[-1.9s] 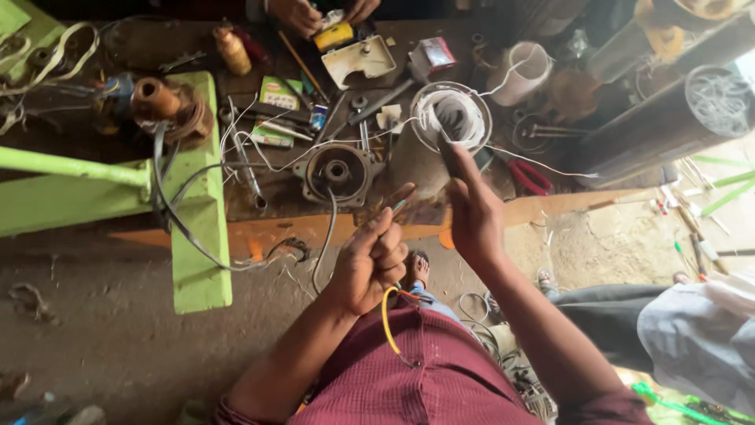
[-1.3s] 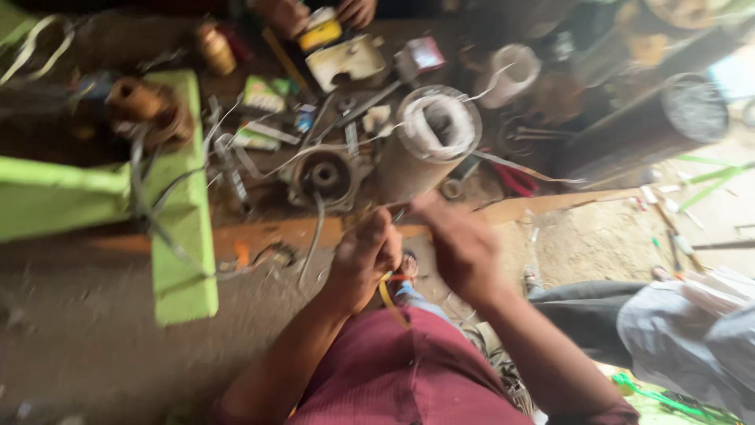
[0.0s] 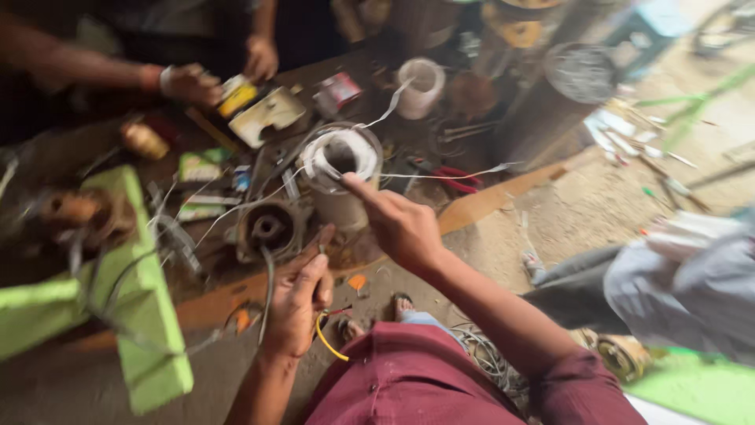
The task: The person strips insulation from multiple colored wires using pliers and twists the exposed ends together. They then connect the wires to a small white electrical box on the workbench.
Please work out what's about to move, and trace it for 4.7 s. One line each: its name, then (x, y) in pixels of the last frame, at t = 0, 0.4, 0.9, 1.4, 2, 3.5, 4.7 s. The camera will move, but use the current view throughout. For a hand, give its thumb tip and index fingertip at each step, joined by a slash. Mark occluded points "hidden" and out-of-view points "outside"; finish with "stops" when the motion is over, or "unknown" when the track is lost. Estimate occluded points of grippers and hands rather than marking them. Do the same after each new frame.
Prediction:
black cable with colored wire ends: (315, 316) (340, 322) (357, 318) (357, 317) (374, 340) (338, 338) (360, 296)
flat metal knife blade: (337, 176) (331, 226) (339, 215) (349, 190) (371, 234) (328, 235) (360, 179)
left hand: (322, 260)/(332, 230) (338, 255)/(344, 233) (351, 262)/(353, 237) (357, 262)/(359, 227) (377, 261)/(370, 258) (316, 255)/(330, 249) (333, 219)/(338, 245)
right hand: (373, 216)/(351, 179) (360, 236)/(331, 221) (367, 235)/(337, 212) (375, 207)/(370, 206) (389, 259)/(359, 221) (362, 245)/(333, 221) (382, 203)/(371, 168)

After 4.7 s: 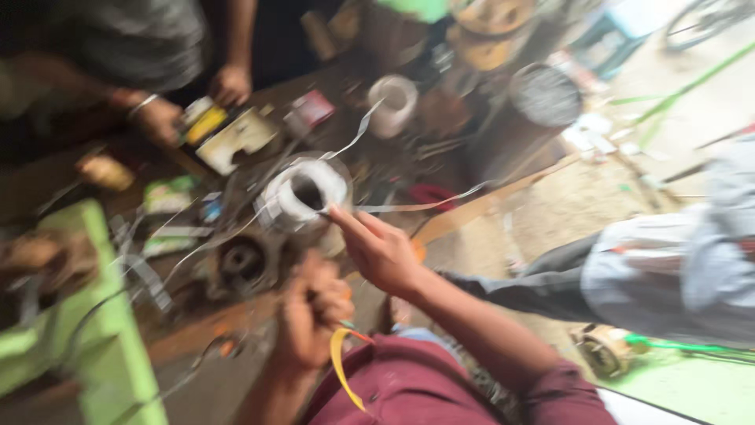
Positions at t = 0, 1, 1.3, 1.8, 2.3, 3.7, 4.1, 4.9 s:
black cable with colored wire ends: (335, 331) (347, 309) (329, 319) (306, 336) (297, 343) (299, 379) (267, 399) (302, 383)
flat metal knife blade: (328, 213) (319, 187) (329, 160) (313, 226) (351, 205) (322, 314) (325, 325) (326, 233)
left hand: (303, 253)/(310, 278) (306, 238)/(321, 265) (293, 253)/(314, 223) (269, 268)/(312, 245) (314, 291)/(322, 258) (312, 317)/(333, 291) (311, 342)/(308, 324) (289, 308)/(309, 281)
right hand: (352, 234)/(337, 202) (360, 222)/(328, 195) (349, 198)/(330, 164) (341, 255)/(320, 213) (367, 239)/(353, 204) (330, 318)/(312, 282) (348, 322)/(343, 308) (348, 272)/(319, 234)

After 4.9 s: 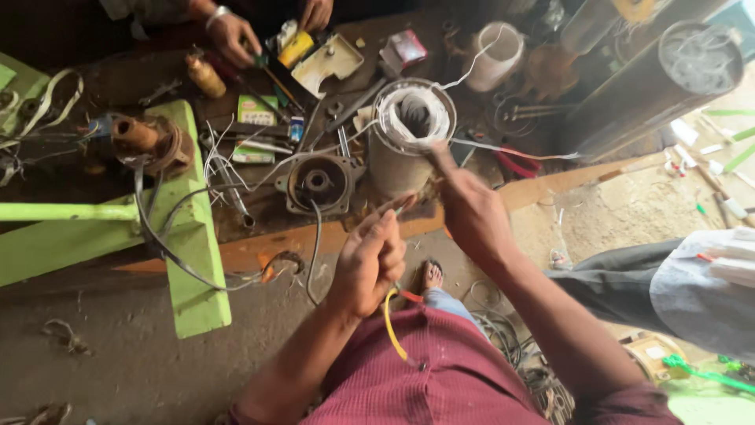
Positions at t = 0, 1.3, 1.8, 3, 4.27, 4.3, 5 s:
black cable with colored wire ends: (389, 290) (417, 231) (445, 224) (445, 241) (391, 252) (391, 250) (381, 249)
flat metal knife blade: (434, 156) (477, 193) (448, 178) (474, 127) (429, 148) (431, 152) (404, 140)
left hand: (390, 219)/(409, 199) (433, 194)/(432, 188) (441, 188)/(452, 181) (430, 189)/(439, 182) (389, 198)/(398, 197) (386, 197)/(397, 196) (380, 202)/(398, 185)
right hand: (444, 201)/(430, 154) (454, 216)/(449, 222) (479, 198)/(460, 167) (480, 164)/(467, 129) (438, 191)/(419, 153) (440, 188)/(421, 150) (430, 179)/(411, 133)

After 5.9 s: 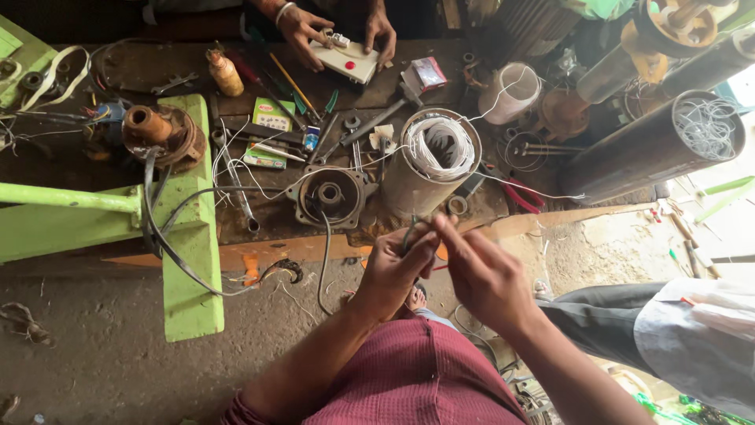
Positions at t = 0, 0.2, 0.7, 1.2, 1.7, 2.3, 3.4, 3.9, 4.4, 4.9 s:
black cable with colored wire ends: (413, 272) (413, 272) (414, 272) (416, 268) (409, 267) (413, 271) (409, 274) (377, 280) (412, 302) (416, 276)
flat metal knife blade: (436, 222) (486, 196) (474, 189) (468, 192) (471, 186) (426, 197) (440, 231) (524, 220) (451, 245) (535, 211)
left hand: (432, 238)/(448, 223) (433, 241)/(448, 224) (436, 239)/(449, 222) (440, 239)/(454, 225) (438, 235)/(451, 220) (429, 235)/(440, 225) (428, 255)/(434, 253) (384, 209)/(400, 223) (427, 236)/(441, 250) (434, 221)/(441, 236)
right hand: (469, 238)/(456, 202) (484, 229)/(477, 183) (484, 229)/(474, 187) (482, 227)/(473, 181) (484, 221)/(475, 180) (464, 229)/(446, 190) (443, 257)/(441, 219) (551, 248)/(545, 264) (466, 267)/(443, 235) (541, 221)/(532, 195)

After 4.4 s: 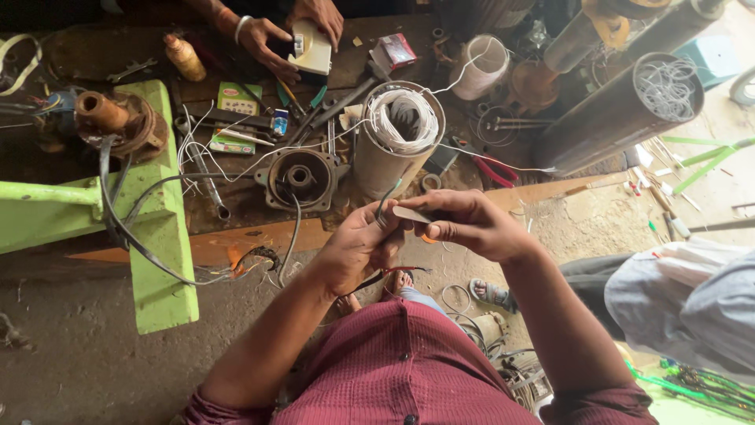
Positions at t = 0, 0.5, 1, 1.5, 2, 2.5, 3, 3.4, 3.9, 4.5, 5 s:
black cable with colored wire ends: (377, 274) (380, 248) (435, 235) (439, 226) (453, 232) (455, 233) (449, 224) (425, 227) (380, 237) (387, 248) (336, 227)
flat metal knife blade: (413, 215) (496, 177) (446, 186) (513, 136) (515, 120) (500, 144) (493, 142) (463, 163) (439, 235) (437, 236) (516, 169)
left hand: (390, 207)/(404, 222) (395, 192)/(405, 208) (455, 202)/(456, 218) (438, 195)/(457, 200) (458, 187)/(469, 179) (464, 197)/(487, 209) (481, 192)/(480, 187) (450, 201)/(454, 184) (392, 196)/(400, 204) (416, 261)/(404, 245) (366, 203)/(379, 201)
right hand: (428, 236)/(406, 206) (502, 187)/(493, 162) (456, 210)/(441, 184) (543, 166)/(530, 138) (511, 157)/(515, 119) (513, 167)/(512, 128) (507, 175)/(501, 135) (474, 187)/(461, 146) (421, 242)/(417, 215) (428, 259)/(421, 262) (502, 196)/(516, 174)

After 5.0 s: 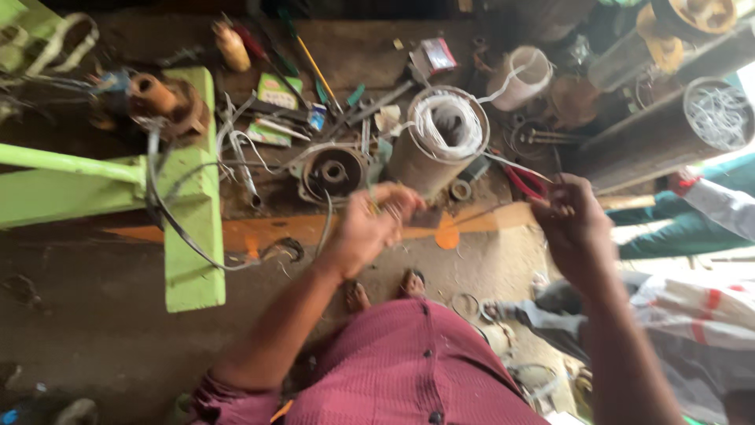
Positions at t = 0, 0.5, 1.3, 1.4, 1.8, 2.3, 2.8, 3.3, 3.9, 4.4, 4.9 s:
black cable with colored wire ends: (377, 224) (394, 232) (401, 232) (405, 235) (401, 233) (356, 228) (412, 183) (440, 199) (452, 203) (449, 207) (451, 211)
flat metal knife blade: (557, 183) (481, 169) (484, 167) (435, 194) (480, 170) (446, 206) (465, 190) (484, 174) (495, 197) (496, 201) (497, 206)
left hand: (408, 204)/(421, 203) (428, 216)/(442, 205) (434, 219)/(454, 207) (431, 219)/(447, 207) (430, 221)/(444, 215) (389, 213)/(405, 208) (438, 167)/(443, 158) (404, 141)/(435, 111) (344, 68)/(360, 39) (356, 70)/(389, 8) (361, 73)/(360, 11)
right hand: (541, 209)/(557, 188) (482, 197)/(491, 160) (494, 199)/(496, 157) (465, 223)/(451, 183) (478, 204)/(485, 163) (452, 231)/(451, 212) (443, 212)/(444, 180) (446, 177)/(442, 173) (460, 189)/(459, 181) (461, 192)/(460, 184) (462, 196)/(463, 188)

